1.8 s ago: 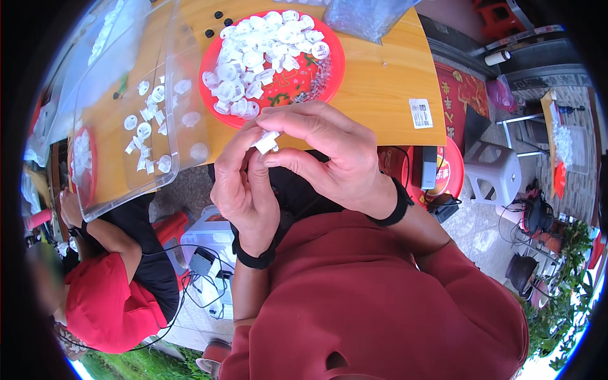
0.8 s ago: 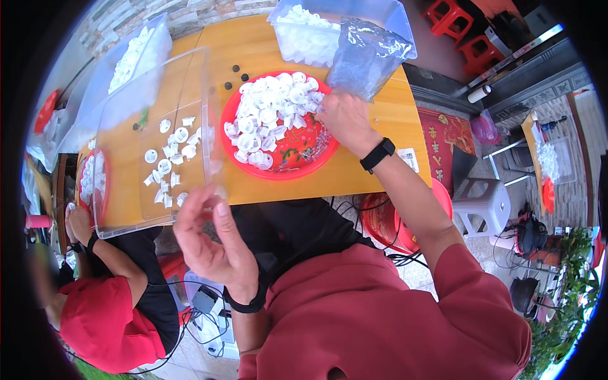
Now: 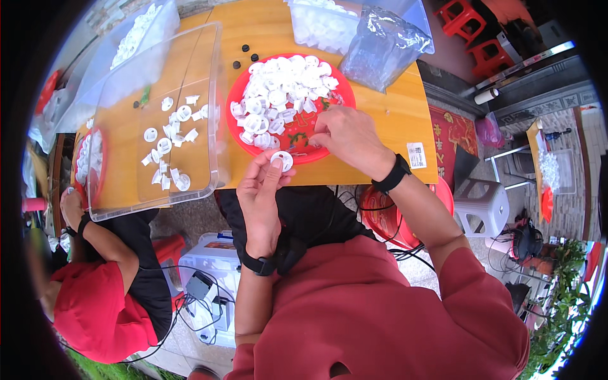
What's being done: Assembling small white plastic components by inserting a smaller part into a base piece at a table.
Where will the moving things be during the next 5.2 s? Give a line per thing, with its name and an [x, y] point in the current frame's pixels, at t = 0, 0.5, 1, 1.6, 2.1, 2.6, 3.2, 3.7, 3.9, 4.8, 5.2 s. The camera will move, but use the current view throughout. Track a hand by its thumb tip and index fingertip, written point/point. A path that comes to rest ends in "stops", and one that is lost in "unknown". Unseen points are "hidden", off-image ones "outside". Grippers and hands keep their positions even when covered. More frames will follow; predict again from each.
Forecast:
white plastic base: [282, 161] [280, 168] [288, 167] [283, 167] [298, 169] [299, 180] [290, 162] [287, 162] [289, 162] [281, 163] [280, 162]
small clear LED with wire legs: hidden hidden hidden hidden [292, 151] [299, 162] [307, 163] [304, 164] [306, 163] [297, 162] [298, 161]
left hand: [276, 161]/[277, 151] [269, 162]/[276, 155] [278, 156]/[288, 153] [273, 156]/[281, 154] [286, 155]/[296, 151] [291, 165]/[301, 163] [287, 172]/[282, 157] [285, 174]/[279, 157] [286, 175]/[280, 156] [289, 176]/[272, 164] [289, 175]/[272, 164]
right hand: [315, 138]/[324, 133] [313, 127]/[317, 124] [300, 122]/[303, 120] [304, 134]/[310, 131] [290, 143]/[289, 145] [303, 157]/[298, 155] [317, 168]/[321, 162] [316, 171]/[319, 162] [316, 170]/[322, 163] [309, 168]/[315, 166] [308, 167]/[317, 166]

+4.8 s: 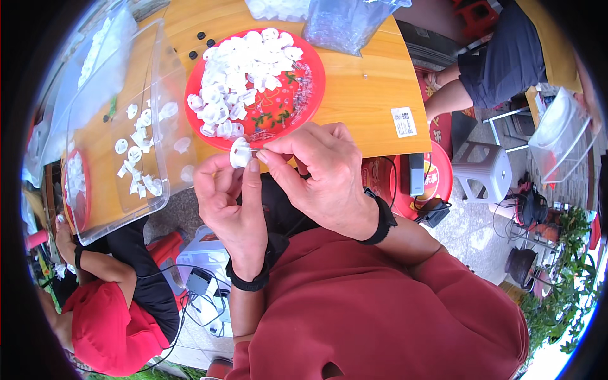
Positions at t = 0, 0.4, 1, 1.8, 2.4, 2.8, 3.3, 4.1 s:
white plastic base: [240, 153] [240, 152] [242, 152] [254, 153] [250, 153] [251, 162] [253, 161] hidden
small clear LED with wire legs: [255, 150] [255, 149] [256, 149] [264, 163] [257, 164] [258, 172] hidden hidden
left hand: [252, 165]/[231, 156] [252, 165]/[231, 156] [254, 163]/[235, 154] [255, 169]/[244, 151] [251, 166]/[234, 148] [251, 174]/[229, 156] [246, 172]/[230, 157] [389, 224]/[400, 193]
right hand: [270, 155]/[275, 152] [269, 154]/[277, 152] [270, 155]/[275, 153] [271, 172]/[266, 136] [263, 170]/[262, 138] [264, 180]/[263, 148] [264, 173]/[262, 128] [281, 195]/[274, 191]

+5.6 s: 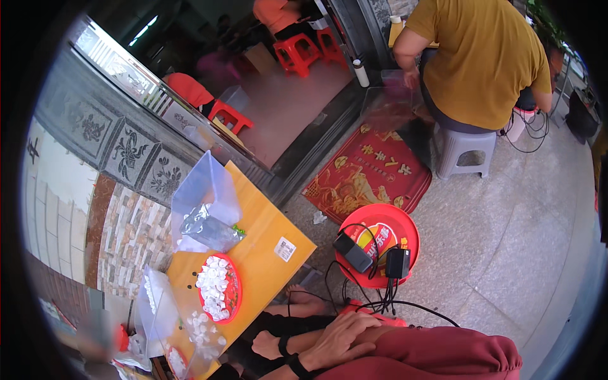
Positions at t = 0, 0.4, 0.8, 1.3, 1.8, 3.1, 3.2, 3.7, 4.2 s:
white plastic base: hidden hidden hidden hidden [223, 305] [235, 319] [235, 320] [235, 322] [229, 317]
left hand: [378, 347]/[375, 326] [378, 365]/[370, 338] [335, 337]/[322, 331] [244, 318]/[244, 320] [222, 309]/[221, 303] [231, 319]/[232, 313] [230, 319]/[231, 313] [229, 321]/[232, 315] [223, 315]/[227, 310]
right hand: [272, 314]/[269, 301] [279, 327]/[274, 312] [268, 342]/[268, 335] [233, 287]/[233, 282] [224, 302]/[231, 301] [241, 294]/[243, 288] [240, 295]/[241, 288] [241, 293]/[242, 289] [228, 309]/[224, 306]

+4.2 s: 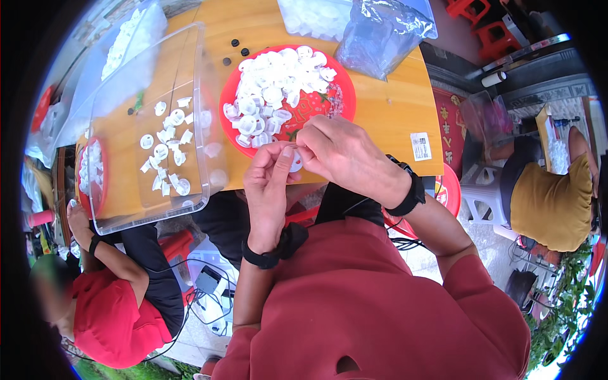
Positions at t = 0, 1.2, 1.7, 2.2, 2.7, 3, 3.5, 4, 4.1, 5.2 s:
white plastic base: [295, 161] [291, 154] [284, 148] [289, 148] [285, 149] [281, 149] [278, 150] [293, 151] [293, 153] [293, 164]
small clear LED with wire legs: hidden [310, 137] [306, 154] [303, 150] [301, 149] [297, 148] [294, 149] [300, 162] [299, 163] [298, 171]
left hand: [286, 151]/[294, 146] [276, 160]/[277, 144] [279, 161]/[272, 143] [285, 161]/[279, 146] [285, 161]/[277, 148] [288, 163]/[274, 150] [286, 162]/[271, 152] [289, 167]/[279, 149] [290, 168]/[280, 149] [286, 173]/[273, 156]
right hand: [306, 149]/[312, 144] [320, 144]/[322, 135] [315, 164]/[317, 156] [312, 160]/[316, 150] [311, 156]/[314, 150] [307, 156]/[310, 150] [303, 158]/[309, 154] [302, 172]/[302, 141] [304, 172]/[302, 140] [304, 181]/[306, 151]

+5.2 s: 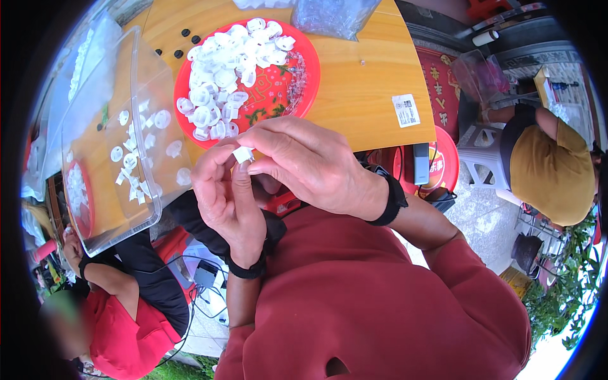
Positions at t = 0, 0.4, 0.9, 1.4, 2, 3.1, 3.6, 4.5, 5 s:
white plastic base: [243, 154] [244, 156] [205, 169] hidden hidden hidden hidden hidden hidden
white plastic base: hidden hidden hidden hidden [230, 138] [251, 155] [242, 142] [237, 141] [245, 134]
small clear LED with wire legs: hidden hidden hidden hidden hidden hidden [246, 121] [257, 133] [254, 133]
left hand: [241, 164]/[223, 148] [242, 165]/[224, 151] [208, 186]/[184, 176] [182, 196]/[162, 184] [227, 142]/[226, 127] [242, 138]/[253, 134] [235, 143]/[236, 122] [224, 142]/[228, 124] [243, 147]/[234, 126]
right hand: [258, 172]/[250, 138] [257, 174]/[249, 140] [261, 129]/[256, 97] [247, 96]/[249, 91] [259, 99]/[262, 97] [245, 127]/[241, 129] [262, 117]/[259, 111] [275, 135]/[275, 128] [263, 141]/[262, 130]

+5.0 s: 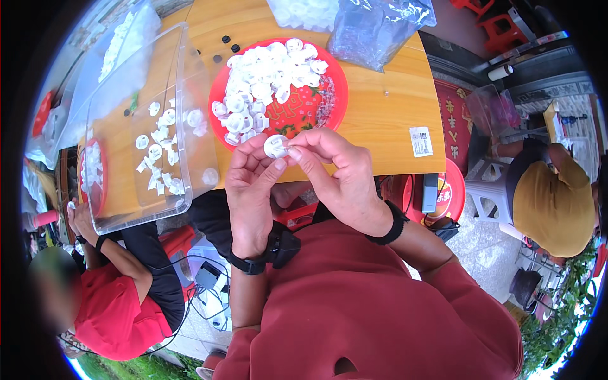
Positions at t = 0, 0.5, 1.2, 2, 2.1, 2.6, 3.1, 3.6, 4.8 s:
white plastic base: [276, 146] [274, 147] [277, 149] [274, 150] [276, 150] [280, 153] [281, 158] [281, 162] hidden
small clear LED with wire legs: [288, 146] [287, 150] [288, 150] [282, 159] [284, 160] [287, 162] [287, 167] [286, 170] hidden
left hand: [274, 157]/[267, 137] [272, 156]/[264, 136] [272, 159]/[266, 140] [274, 162]/[265, 142] [276, 164]/[266, 142] [278, 167]/[271, 149] [275, 172]/[264, 151] [271, 173]/[261, 152] [172, 190]/[137, 180]
right hand: [295, 155]/[296, 144] [298, 157]/[300, 153] [297, 157]/[299, 152] [289, 164]/[288, 138] [289, 166]/[286, 133] [289, 171]/[289, 144] [289, 176]/[288, 144] [288, 178]/[288, 146] [290, 99]/[285, 90]

